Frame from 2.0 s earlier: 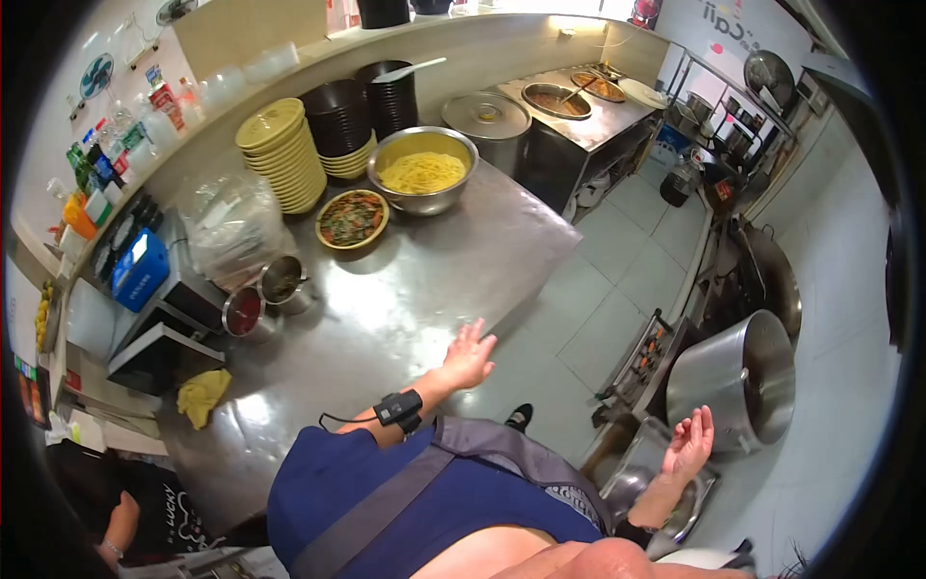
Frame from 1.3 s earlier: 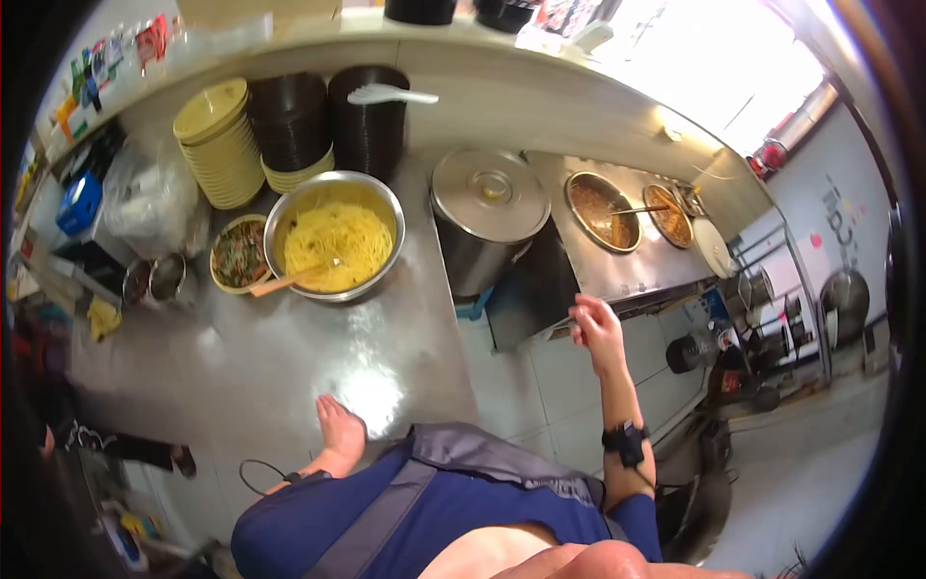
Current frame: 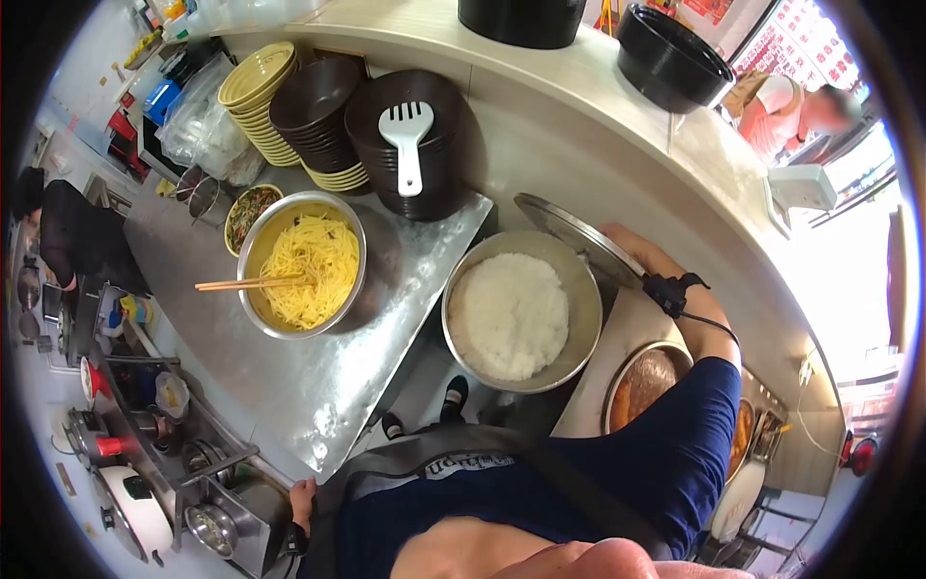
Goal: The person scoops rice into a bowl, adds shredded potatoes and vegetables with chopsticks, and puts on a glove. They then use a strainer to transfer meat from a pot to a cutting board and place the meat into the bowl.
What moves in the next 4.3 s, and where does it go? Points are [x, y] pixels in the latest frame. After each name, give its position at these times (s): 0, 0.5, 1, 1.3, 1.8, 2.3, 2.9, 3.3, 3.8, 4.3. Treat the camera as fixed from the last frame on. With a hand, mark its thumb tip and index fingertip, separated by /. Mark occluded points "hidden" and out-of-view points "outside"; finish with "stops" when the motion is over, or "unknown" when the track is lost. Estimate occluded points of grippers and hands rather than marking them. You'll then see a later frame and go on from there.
yellow bowl: [256, 74] [256, 74] [256, 74] [256, 73] [252, 73] [145, 179] [211, 517] [206, 504] [227, 458] [283, 454]
left hand: [310, 477]/[314, 488] [307, 447]/[310, 457] [168, 181]/[177, 196] [231, 90]/[233, 115] [226, 85]/[233, 81] [113, 220]/[135, 198] [214, 521]/[199, 528] [204, 527]/[201, 510] [208, 475]/[222, 458] [241, 467]/[272, 452]
right hand: [588, 248]/[585, 246] [622, 244]/[612, 240] [599, 237]/[604, 210] [659, 327]/[673, 303] [645, 393]/[644, 384] [575, 364]/[574, 347] [422, 378]/[415, 367] [295, 430]/[286, 399] [316, 479]/[312, 448] [416, 211]/[444, 200]

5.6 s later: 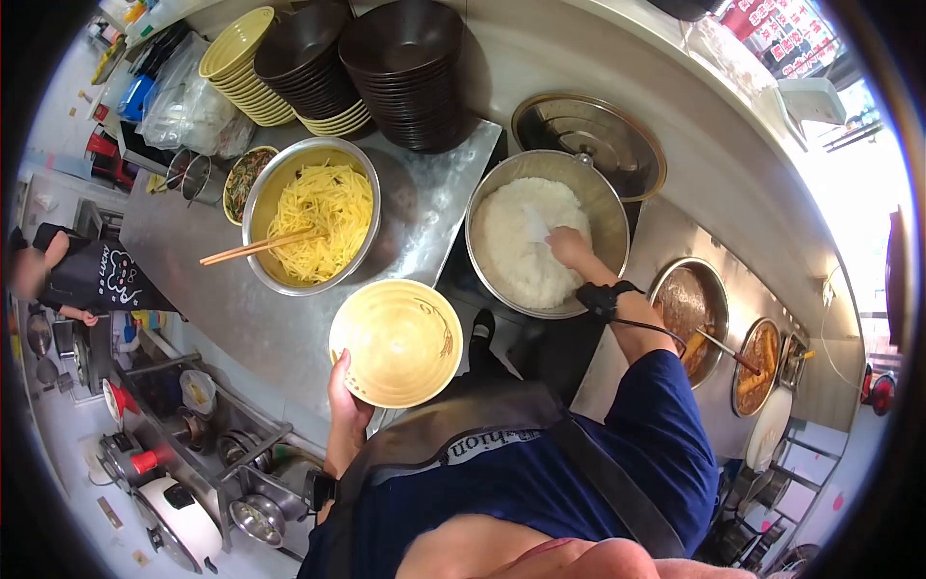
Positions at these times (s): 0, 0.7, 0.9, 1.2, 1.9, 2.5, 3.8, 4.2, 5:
yellow bowl: [395, 343] [497, 272] [517, 256] [495, 260] [455, 250] [494, 259] [456, 246] [427, 279] [434, 266]
white slotted rice paddle: [538, 227] [579, 235] [547, 248] [585, 222] [521, 228] [586, 227] [577, 219] [539, 226] [534, 229]
left hand: [343, 352]/[365, 336] [453, 258]/[472, 261] [473, 244]/[492, 250] [454, 259]/[463, 251] [402, 265]/[421, 250] [446, 251]/[467, 247] [411, 256]/[427, 244] [371, 287]/[400, 272] [381, 277]/[405, 264]
right hand: [546, 239]/[550, 240] [605, 265]/[600, 254] [608, 289]/[597, 267] [616, 263]/[612, 243] [537, 244]/[538, 248] [607, 268]/[603, 251] [606, 264]/[602, 246] [557, 243]/[555, 239] [553, 254]/[549, 251]

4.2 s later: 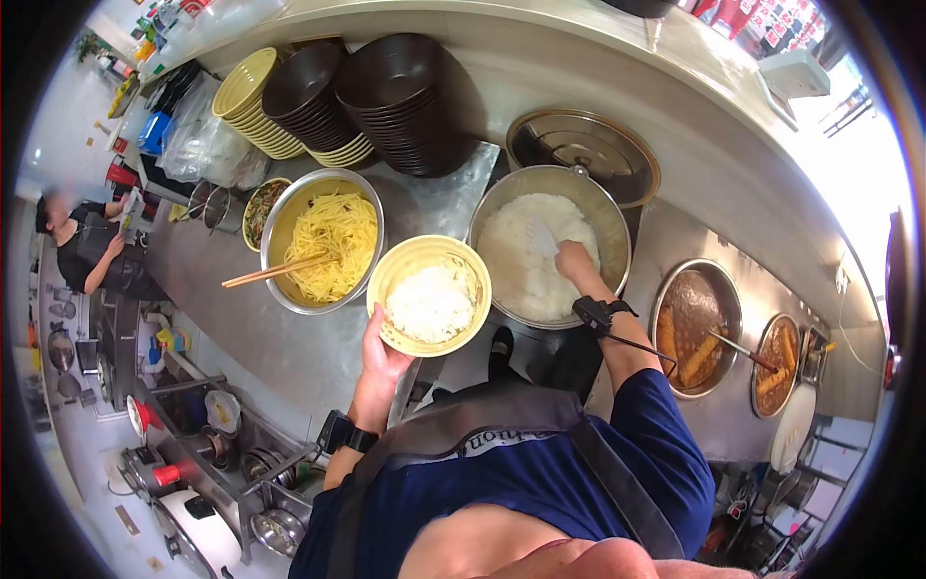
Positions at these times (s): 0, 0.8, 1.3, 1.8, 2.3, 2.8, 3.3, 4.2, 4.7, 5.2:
steel pot lid: [583, 156] [583, 156] [583, 156] [583, 156] [583, 156] [583, 156] [583, 156] [583, 156] [578, 137] [583, 130]
yellow bowl: [428, 295] [434, 283] [432, 286] [464, 269] [435, 283] [369, 357] [336, 359] [328, 350] [324, 360] [318, 376]
white slotted rice paddle: [544, 240] [538, 244] [516, 239] [534, 254] [504, 277] [366, 119] [323, 310] [388, 84] [391, 94] [391, 94]
left hand: [375, 304]/[404, 289] [385, 294]/[409, 282] [386, 296]/[408, 284] [416, 278]/[441, 268] [392, 304]/[415, 281] [329, 381]/[353, 356] [298, 384]/[317, 359] [292, 382]/[310, 350] [295, 396]/[309, 365] [296, 419]/[307, 392]
right hand: [560, 255]/[559, 251] [556, 267]/[552, 264] [537, 264]/[533, 260] [582, 303]/[573, 275] [548, 333]/[530, 316] [386, 183]/[371, 156] [382, 329]/[348, 315] [400, 110]/[386, 106] [576, 102]/[591, 85] [623, 126]/[624, 108]

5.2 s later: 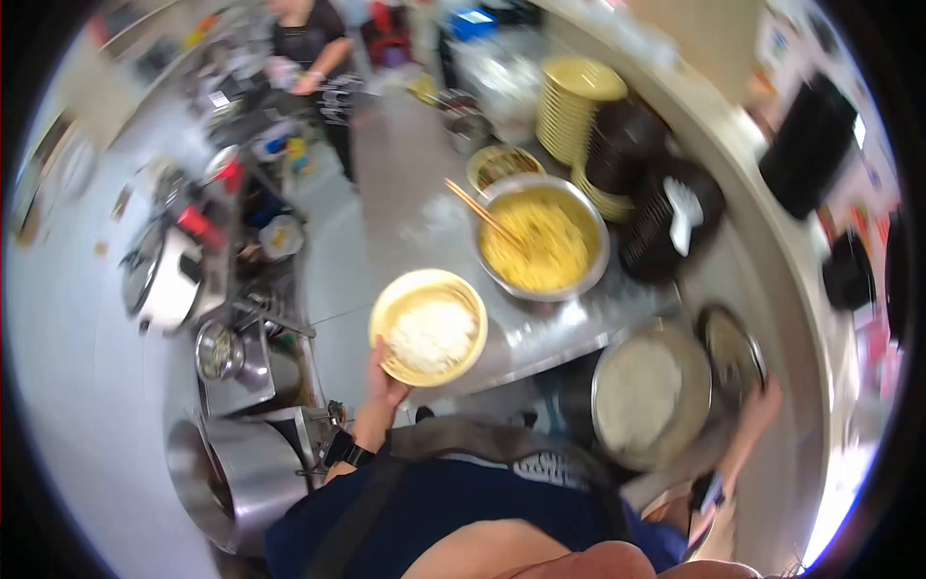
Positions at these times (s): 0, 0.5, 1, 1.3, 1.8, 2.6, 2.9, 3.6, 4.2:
steel pot lid: [731, 358] [653, 409] [638, 410] stops
yellow bowl: [428, 327] [332, 345] [311, 331] [359, 292] [396, 251] [411, 193] [413, 192] [418, 190] [422, 191]
pair of wooden chopsticks: [485, 214] [485, 214] [485, 214] [485, 214] [535, 265] [513, 304] [529, 303] [529, 288] [520, 280]
left hand: [378, 335]/[404, 326] [290, 350]/[316, 340] [276, 325]/[300, 319] [327, 280]/[351, 282] [371, 231]/[390, 242] [395, 166]/[415, 184] unknown
right hand: [757, 383]/[769, 373] [594, 449]/[605, 440] [542, 389]/[571, 375] [443, 237]/[465, 211] [524, 247]/[526, 250] [521, 280]/[528, 289] [533, 279]/[534, 287] [538, 269]/[537, 273] [530, 260]/[525, 265]

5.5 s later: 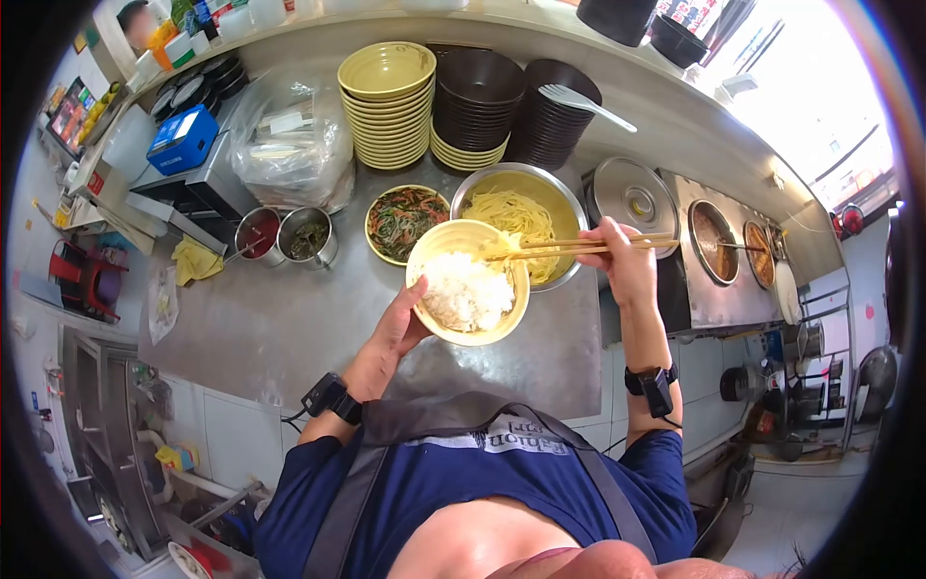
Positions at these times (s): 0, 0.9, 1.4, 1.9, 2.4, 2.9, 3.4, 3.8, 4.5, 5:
yellow bowl: [467, 282] [416, 278] [422, 280] [426, 286] [427, 284] [427, 282] [463, 275] [448, 281] [374, 313] [340, 305]
pair of wooden chopsticks: [582, 248] [565, 253] [563, 253] [560, 253] [547, 245] [564, 235] [581, 240] [574, 250] [471, 245] [427, 223]
left hand: [425, 277]/[448, 272] [367, 288]/[387, 273] [372, 288]/[393, 275] [377, 292]/[400, 281] unknown
right hand: [608, 220]/[593, 230] [567, 233]/[560, 242] [586, 236]/[572, 246] [567, 233]/[559, 233] [562, 226]/[550, 236] [588, 223]/[574, 230] [612, 217]/[594, 231] [603, 227]/[587, 231] [503, 235]/[487, 236] [425, 208]/[427, 205]

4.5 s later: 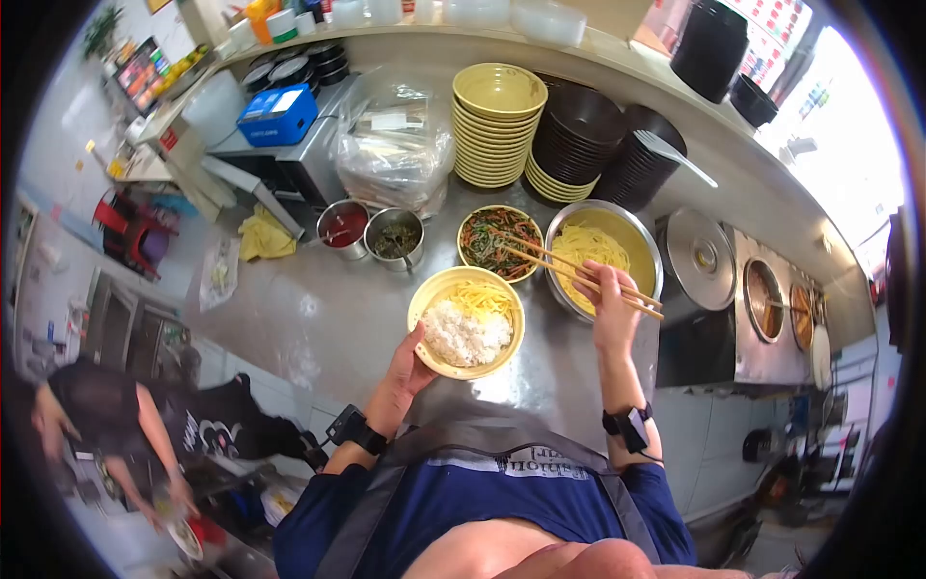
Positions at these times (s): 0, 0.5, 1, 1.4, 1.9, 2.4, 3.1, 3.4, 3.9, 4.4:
yellow bowl: [466, 323] [428, 310] [429, 304] [445, 314] [466, 310] [468, 307] [453, 312] stops
pair of wooden chopsticks: [579, 272] [530, 245] [534, 273] [546, 278] [576, 248] [531, 276] [540, 293] [543, 298] [548, 295] [556, 286]
left hand: [421, 322]/[443, 316] [386, 298]/[410, 300] [391, 291]/[415, 295] [408, 293]/[431, 300] [432, 279]/[457, 291] [438, 279]/[459, 289] [421, 286]/[442, 292] stops
right hand: [609, 267]/[594, 266] [531, 230]/[531, 228] [560, 269]/[546, 269] [577, 287]/[558, 280] [617, 258]/[593, 253] [543, 254]/[533, 260] [546, 281]/[541, 279] [565, 296]/[550, 293] [573, 300]/[556, 293] [582, 297]/[564, 289]

